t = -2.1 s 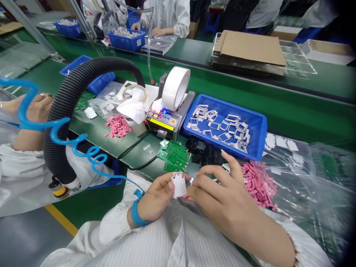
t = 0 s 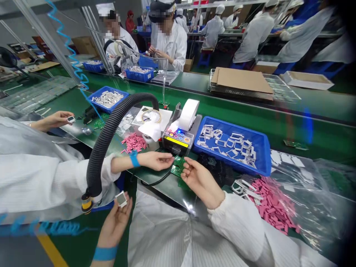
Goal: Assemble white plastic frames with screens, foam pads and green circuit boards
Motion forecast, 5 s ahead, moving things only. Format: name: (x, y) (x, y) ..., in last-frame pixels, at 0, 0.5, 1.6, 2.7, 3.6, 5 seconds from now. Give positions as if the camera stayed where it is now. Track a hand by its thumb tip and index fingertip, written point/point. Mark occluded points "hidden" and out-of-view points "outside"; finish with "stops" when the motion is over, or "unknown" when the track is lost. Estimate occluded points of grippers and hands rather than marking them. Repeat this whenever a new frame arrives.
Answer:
white plastic frame with screen: (121, 200) (100, 206) (143, 189) (189, 179) (166, 180) hidden
left hand: (118, 199)/(121, 190) (94, 209)/(97, 197) (140, 188)/(142, 181) (185, 174)/(189, 173) (164, 175)/(165, 174) (187, 179)/(207, 191)
right hand: (184, 157)/(185, 160) (182, 157)/(185, 158) (171, 190)/(178, 197) (197, 177)/(199, 185) (192, 187)/(194, 185) (205, 183)/(199, 181)

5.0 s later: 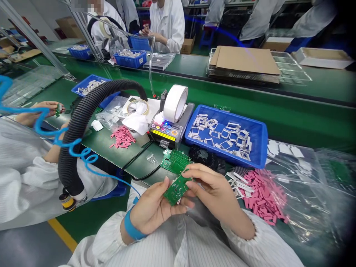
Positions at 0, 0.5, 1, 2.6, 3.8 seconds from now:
green circuit board: hidden hidden hidden (259, 114) (305, 139)
left hand: (170, 175)/(188, 188) (175, 182)/(187, 192) (176, 185)/(191, 196) (181, 184)/(182, 182) (199, 195)/(199, 183)
right hand: (187, 179)/(180, 178) (184, 177)/(180, 180) (187, 177)/(180, 181) (252, 112)/(250, 109) (201, 197)/(197, 191)

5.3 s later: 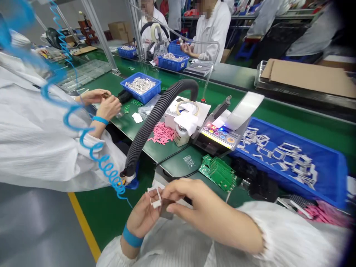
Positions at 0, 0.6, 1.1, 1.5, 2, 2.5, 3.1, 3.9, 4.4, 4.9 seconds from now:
white plastic frame: (155, 197) (274, 247) (288, 257) (230, 196) (250, 217) (243, 227) (276, 255) (261, 231) (251, 205) (259, 220)
dark glass screen: (167, 210) (281, 229) (285, 229) (241, 191) (259, 204) (290, 226) (281, 227) (269, 216) (268, 202) (259, 200)
left hand: (150, 190)/(161, 190) (277, 264)/(289, 246) outside/(312, 253) (226, 190)/(236, 193) (248, 211)/(253, 212) (246, 227)/(260, 241) outside/(294, 251) (265, 249)/(271, 231) (242, 194)/(257, 200) (260, 213)/(267, 219)
right hand: (168, 208)/(160, 202) (287, 222)/(290, 227) (288, 220)/(290, 229) (246, 216)/(246, 224) (253, 209)/(248, 200) (310, 258)/(293, 215) (286, 214)/(291, 224) (280, 218)/(283, 230) (253, 214)/(246, 211) (255, 219)/(250, 205)

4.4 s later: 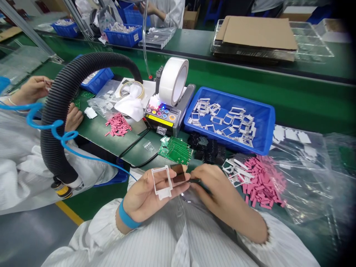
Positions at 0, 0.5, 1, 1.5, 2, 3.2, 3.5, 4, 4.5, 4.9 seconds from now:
white plastic frame: (162, 182) (174, 192) (163, 173) (175, 172) (175, 169) (184, 183) (184, 183) (184, 183) (192, 204) (179, 200)
dark glass screen: (178, 174) (177, 173) (176, 172) (175, 172) (175, 169) (184, 182) (184, 182) (184, 182) (192, 202) (179, 198)
white backing pad: (231, 189) (231, 189) (231, 189) (231, 189) (231, 189) (228, 184) (224, 181) (222, 182) (206, 189) (189, 182)
left hand: (152, 174)/(172, 175) (171, 186)/(185, 187) (161, 179)/(164, 162) (179, 176)/(171, 166) (179, 171)/(173, 162) (181, 178)/(190, 176) (181, 178)/(189, 177) (182, 178)/(189, 177) (188, 204)/(206, 201) (174, 204)/(189, 195)
right hand: (191, 182)/(186, 181) (179, 190)/(178, 178) (194, 180)/(196, 168) (177, 179)/(182, 171) (171, 178)/(183, 164) (240, 192)/(239, 193) (237, 187)/(234, 184) (223, 182)/(227, 182) (216, 183)/(211, 186) (190, 173)/(186, 171)

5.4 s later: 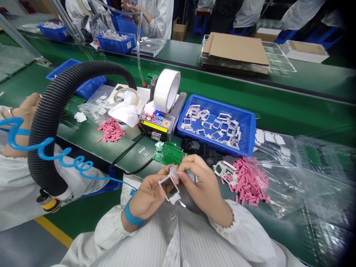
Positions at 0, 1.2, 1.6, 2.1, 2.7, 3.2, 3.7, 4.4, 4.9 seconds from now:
white plastic frame: (169, 189) (159, 200) (169, 213) (177, 211) (178, 208) (185, 204) (182, 199) (168, 192) (157, 191)
dark glass screen: (169, 187) (158, 199) (169, 211) hidden hidden hidden hidden hidden hidden
white backing pad: (174, 173) (174, 187) (194, 203) (183, 209) (179, 208) (186, 205) (182, 201) (168, 192) (156, 192)
pink foam strip: hidden hidden hidden hidden hidden hidden (232, 189) (173, 182) (160, 182)
left hand: (164, 189)/(175, 182) (152, 201)/(168, 195) (161, 208)/(183, 210) (172, 195)/(181, 208) (173, 198)/(190, 201) (179, 196)/(196, 199) (176, 193)/(193, 193) (165, 184)/(177, 190) (154, 184)/(165, 192)
right hand: (181, 171)/(180, 176) (182, 192)/(177, 183) (202, 213)/(185, 195) (186, 221)/(181, 215) (217, 197)/(208, 189) (228, 178)/(227, 181) (234, 183)/(236, 192) (181, 180)/(179, 186) (161, 182)/(152, 173)

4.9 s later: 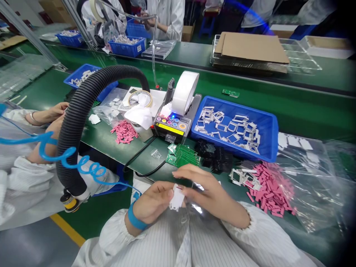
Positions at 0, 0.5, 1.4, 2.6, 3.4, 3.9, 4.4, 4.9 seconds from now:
white plastic frame: (177, 197) (181, 187) (93, 200) (170, 181) (174, 176) hidden hidden hidden
white backing pad: (177, 198) (181, 188) hidden hidden hidden hidden hidden hidden
left hand: (174, 190)/(184, 198) (180, 199)/(186, 177) (87, 201)/(87, 191) (167, 181)/(172, 171) (171, 174)/(174, 168) (187, 194)/(190, 186) (228, 206)/(226, 196) (228, 199)/(222, 203)
right hand: (182, 188)/(171, 178) (180, 196)/(178, 179) (173, 151)/(172, 154) (180, 189)/(180, 195) (181, 178)/(182, 166) (226, 176)/(227, 172) (236, 170)/(239, 174) (242, 170)/(246, 169)

